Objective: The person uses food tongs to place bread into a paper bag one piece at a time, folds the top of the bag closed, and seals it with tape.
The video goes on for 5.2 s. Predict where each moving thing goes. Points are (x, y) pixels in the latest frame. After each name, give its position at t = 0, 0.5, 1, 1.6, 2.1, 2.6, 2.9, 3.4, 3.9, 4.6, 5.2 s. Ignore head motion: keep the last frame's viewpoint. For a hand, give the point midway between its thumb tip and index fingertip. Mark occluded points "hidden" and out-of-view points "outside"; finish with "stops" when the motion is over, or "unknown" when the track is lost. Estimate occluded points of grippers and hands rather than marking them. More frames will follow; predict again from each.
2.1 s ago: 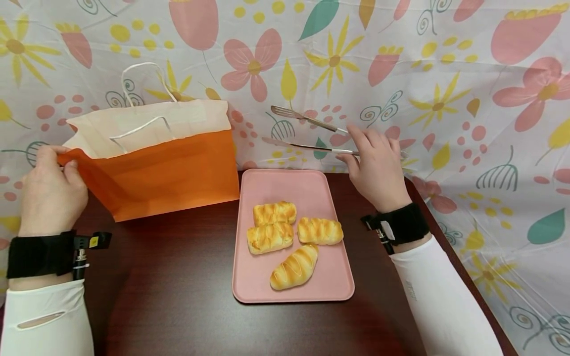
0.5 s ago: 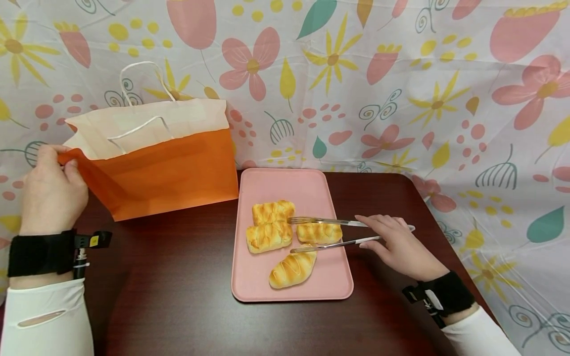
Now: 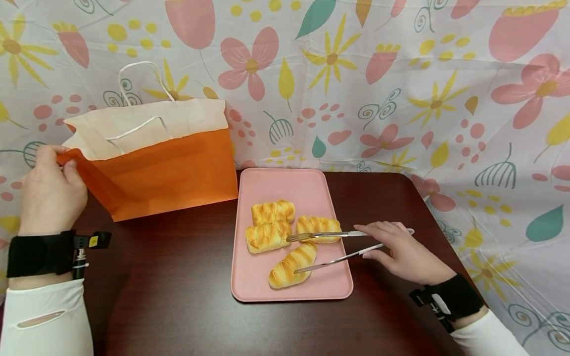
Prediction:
right hand: (368, 241) (366, 245) (362, 243) (358, 248) (359, 251) (359, 251) (360, 253) (364, 255) (368, 255) stops

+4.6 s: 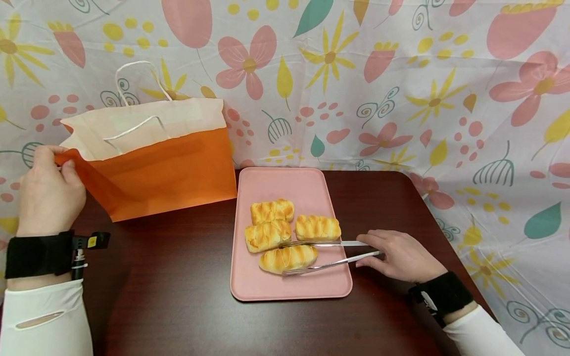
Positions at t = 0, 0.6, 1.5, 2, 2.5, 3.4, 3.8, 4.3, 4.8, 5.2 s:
metal food tongs: (345, 252) (344, 251) (344, 246) (344, 238) (346, 226) (349, 197) (346, 181) (340, 160) (330, 137) (317, 120)
oval striped bread roll: (289, 259) (288, 258) (286, 249) (287, 239) (290, 224) (292, 192) (289, 176) (284, 154) (271, 131) (257, 116)
right hand: (367, 252) (368, 252) (368, 247) (369, 242) (373, 231) (377, 203) (376, 186) (372, 166) (362, 143) (349, 130)

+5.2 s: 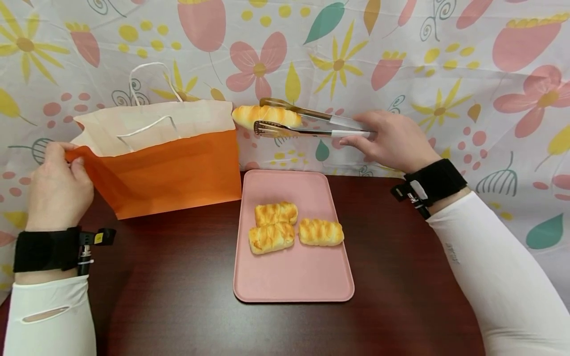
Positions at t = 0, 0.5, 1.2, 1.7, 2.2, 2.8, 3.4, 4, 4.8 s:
metal food tongs: (325, 125) (305, 111) (266, 104) (234, 103) (212, 111) (185, 125) (181, 136) (177, 146) (178, 145)
oval striped bread roll: (266, 119) (246, 106) (209, 105) (181, 108) (170, 122) (152, 135) (151, 149) (155, 156) hidden
right hand: (356, 135) (336, 120) (297, 109) (264, 107) (245, 114) (217, 121) (208, 135) (209, 143) (207, 143)

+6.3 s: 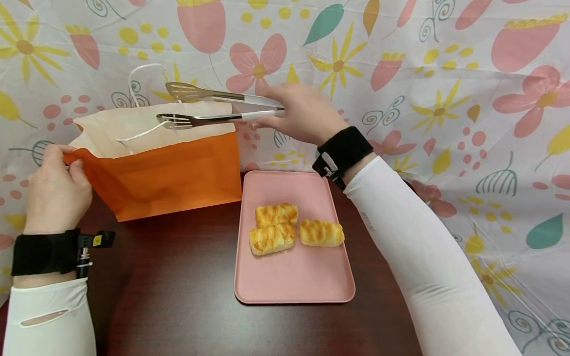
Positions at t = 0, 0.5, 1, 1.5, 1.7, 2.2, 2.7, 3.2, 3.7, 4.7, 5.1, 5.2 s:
metal food tongs: (229, 109) (267, 127) (301, 144) (333, 166) (343, 174) (358, 194) (372, 217) (378, 229) (377, 234) (372, 237) stops
right hand: (266, 112) (301, 136) (331, 153) (360, 175) (370, 182) (384, 200) (398, 222) (404, 234) (401, 238) stops

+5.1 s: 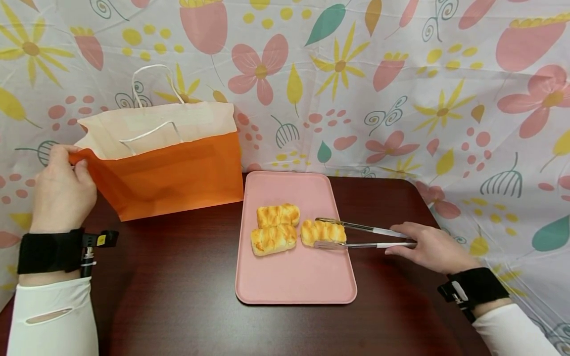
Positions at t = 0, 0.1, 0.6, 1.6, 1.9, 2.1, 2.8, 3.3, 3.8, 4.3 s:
metal food tongs: (374, 237) (374, 238) (374, 238) (373, 237) (374, 237) (374, 237) (377, 233) (383, 225) (385, 215) (382, 204)
rectangular golden bread: (323, 233) (324, 234) (323, 232) (323, 232) (323, 231) (324, 230) (326, 225) (330, 216) (332, 206) (328, 196)
right hand: (399, 240) (399, 240) (399, 240) (398, 241) (398, 241) (399, 241) (402, 238) (409, 232) (411, 223) (409, 210)

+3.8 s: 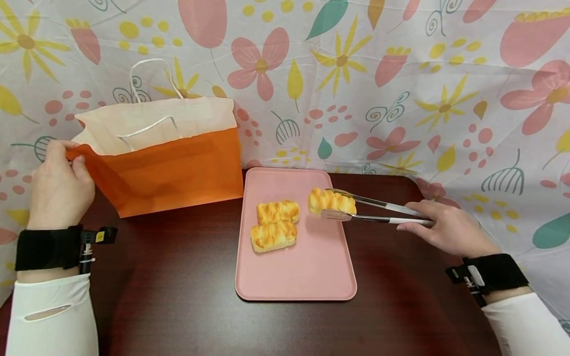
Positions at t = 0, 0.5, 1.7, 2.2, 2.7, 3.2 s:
metal food tongs: (386, 213) (383, 201) (366, 163) (356, 148) (345, 131) hidden
rectangular golden bread: (332, 204) (328, 193) (308, 158) (297, 141) (283, 125) hidden
right hand: (412, 221) (410, 208) (396, 169) (386, 153) (375, 137) unknown

